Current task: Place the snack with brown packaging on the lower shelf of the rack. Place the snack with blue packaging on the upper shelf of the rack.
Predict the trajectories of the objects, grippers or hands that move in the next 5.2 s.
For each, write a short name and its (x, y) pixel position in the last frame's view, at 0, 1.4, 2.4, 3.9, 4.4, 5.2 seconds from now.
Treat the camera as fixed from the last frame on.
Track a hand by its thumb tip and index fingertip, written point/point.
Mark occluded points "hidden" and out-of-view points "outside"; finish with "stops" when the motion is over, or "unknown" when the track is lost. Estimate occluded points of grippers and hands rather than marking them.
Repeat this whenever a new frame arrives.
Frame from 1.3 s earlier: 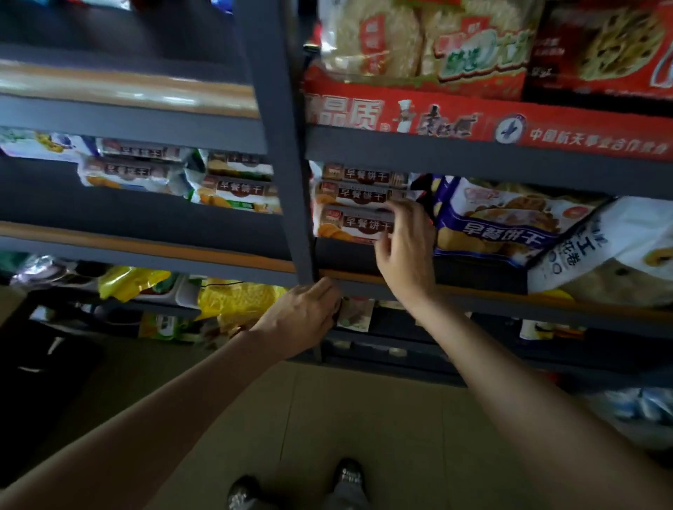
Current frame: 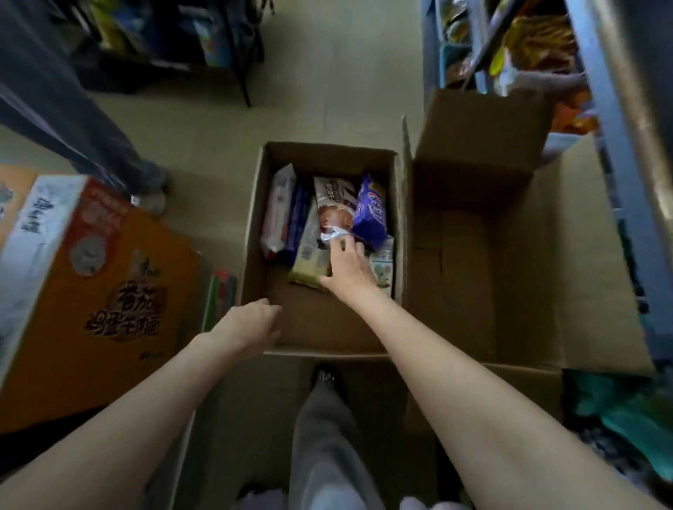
brown and white wafer pack: (335, 208) (574, 346) hidden hidden hidden hidden
dark blue cookie pack: (370, 212) (370, 212) (370, 212) (370, 212) (370, 212) (355, 218)
left hand: (282, 323)/(282, 316) (455, 393)/(493, 278) unknown
right hand: (320, 275)/(331, 239) outside unknown

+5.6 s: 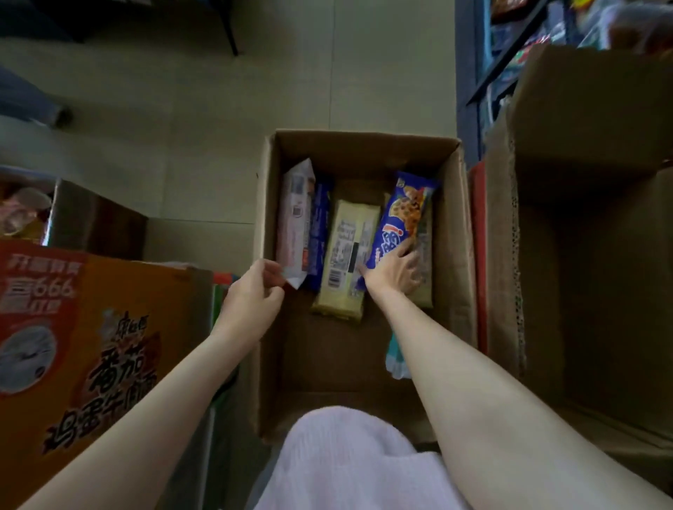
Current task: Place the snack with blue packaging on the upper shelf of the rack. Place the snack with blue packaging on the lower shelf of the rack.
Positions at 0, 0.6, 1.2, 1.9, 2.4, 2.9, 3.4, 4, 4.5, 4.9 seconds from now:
dark blue cookie pack: (399, 223) (474, 145) hidden hidden hidden hidden hidden hidden hidden hidden
left hand: (281, 283)/(283, 264) (451, 215)/(412, 193) unknown
right hand: (360, 265)/(414, 239) (380, 277)/(529, 141) unknown

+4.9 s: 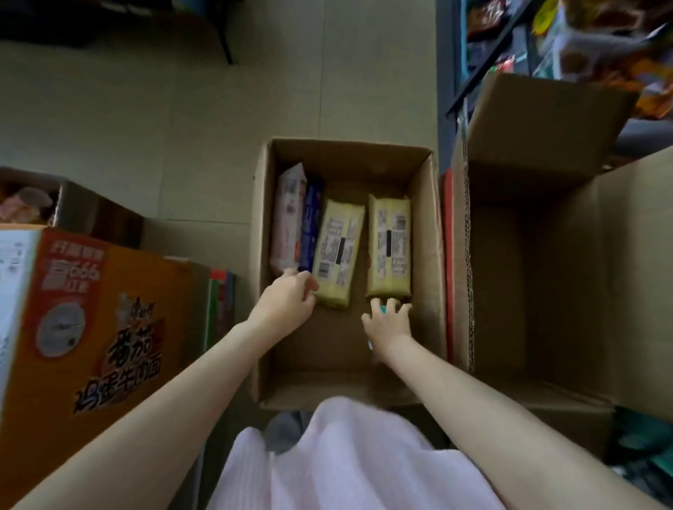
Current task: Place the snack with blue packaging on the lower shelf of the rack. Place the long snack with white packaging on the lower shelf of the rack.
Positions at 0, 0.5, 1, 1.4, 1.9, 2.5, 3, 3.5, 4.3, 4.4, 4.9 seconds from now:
teal bear biscuit pack: (377, 326) (421, 277) hidden hidden hidden hidden hidden hidden hidden hidden hidden
long white biscuit pack with red ends: (287, 219) (287, 219) (287, 219) (287, 219) (287, 219) (287, 219) (287, 219) (287, 219) (291, 220) (294, 228) (637, 191)
left hand: (310, 288)/(316, 281) (401, 297)/(381, 241) unknown
right hand: (376, 337)/(371, 312) (403, 230)/(432, 238) unknown

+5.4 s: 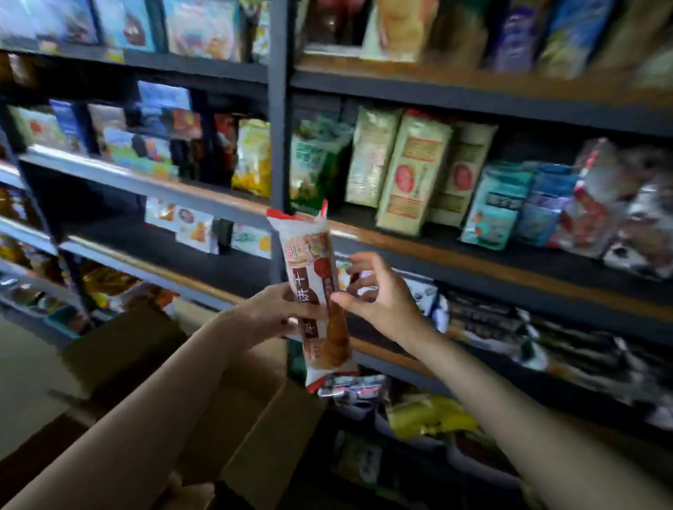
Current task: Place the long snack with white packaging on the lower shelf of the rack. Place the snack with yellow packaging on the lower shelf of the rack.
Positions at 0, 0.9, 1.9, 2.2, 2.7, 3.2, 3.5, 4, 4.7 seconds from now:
long white biscuit pack with red ends: (316, 298) outside outside outside hidden hidden hidden hidden hidden
left hand: (329, 324)/(333, 306) outside outside outside (509, 476)/(481, 454) outside outside outside outside
right hand: (329, 296)/(344, 261) outside outside outside (573, 436)/(542, 426) outside/(169, 509) outside outside outside

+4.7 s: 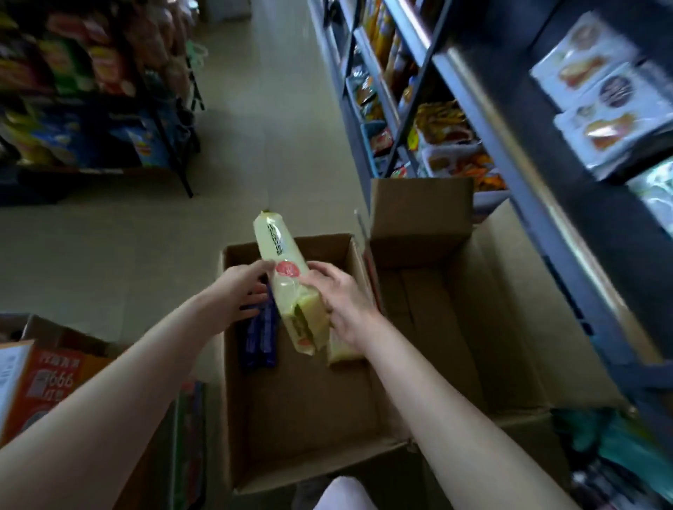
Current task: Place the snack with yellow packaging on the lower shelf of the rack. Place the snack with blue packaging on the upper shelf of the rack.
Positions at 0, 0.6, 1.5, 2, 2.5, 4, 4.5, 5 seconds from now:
dark blue cookie pack: (260, 328) (260, 328) (260, 328) (260, 328) (260, 328) (260, 328) (260, 328) (261, 315)

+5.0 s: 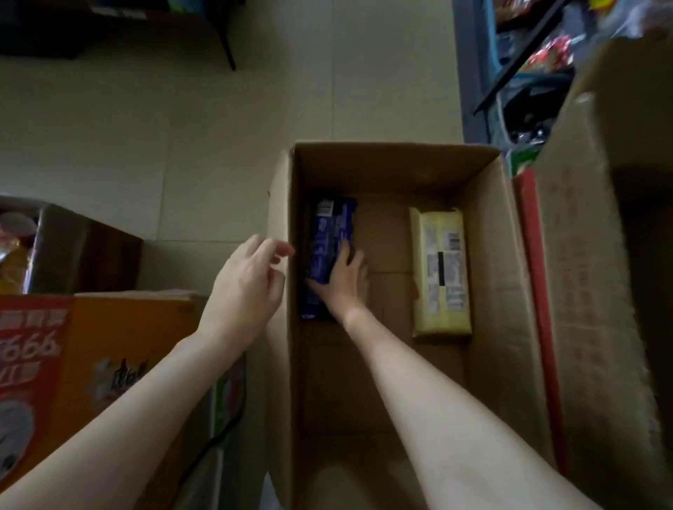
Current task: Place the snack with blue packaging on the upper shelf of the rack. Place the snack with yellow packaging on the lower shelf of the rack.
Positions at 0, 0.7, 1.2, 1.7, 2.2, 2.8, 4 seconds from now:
dark blue cookie pack: (328, 252) (540, 193) hidden hidden hidden hidden hidden
left hand: (277, 265)/(292, 251) (542, 83)/(560, 159) unknown
right hand: (308, 280)/(347, 240) outside/(616, 174) unknown

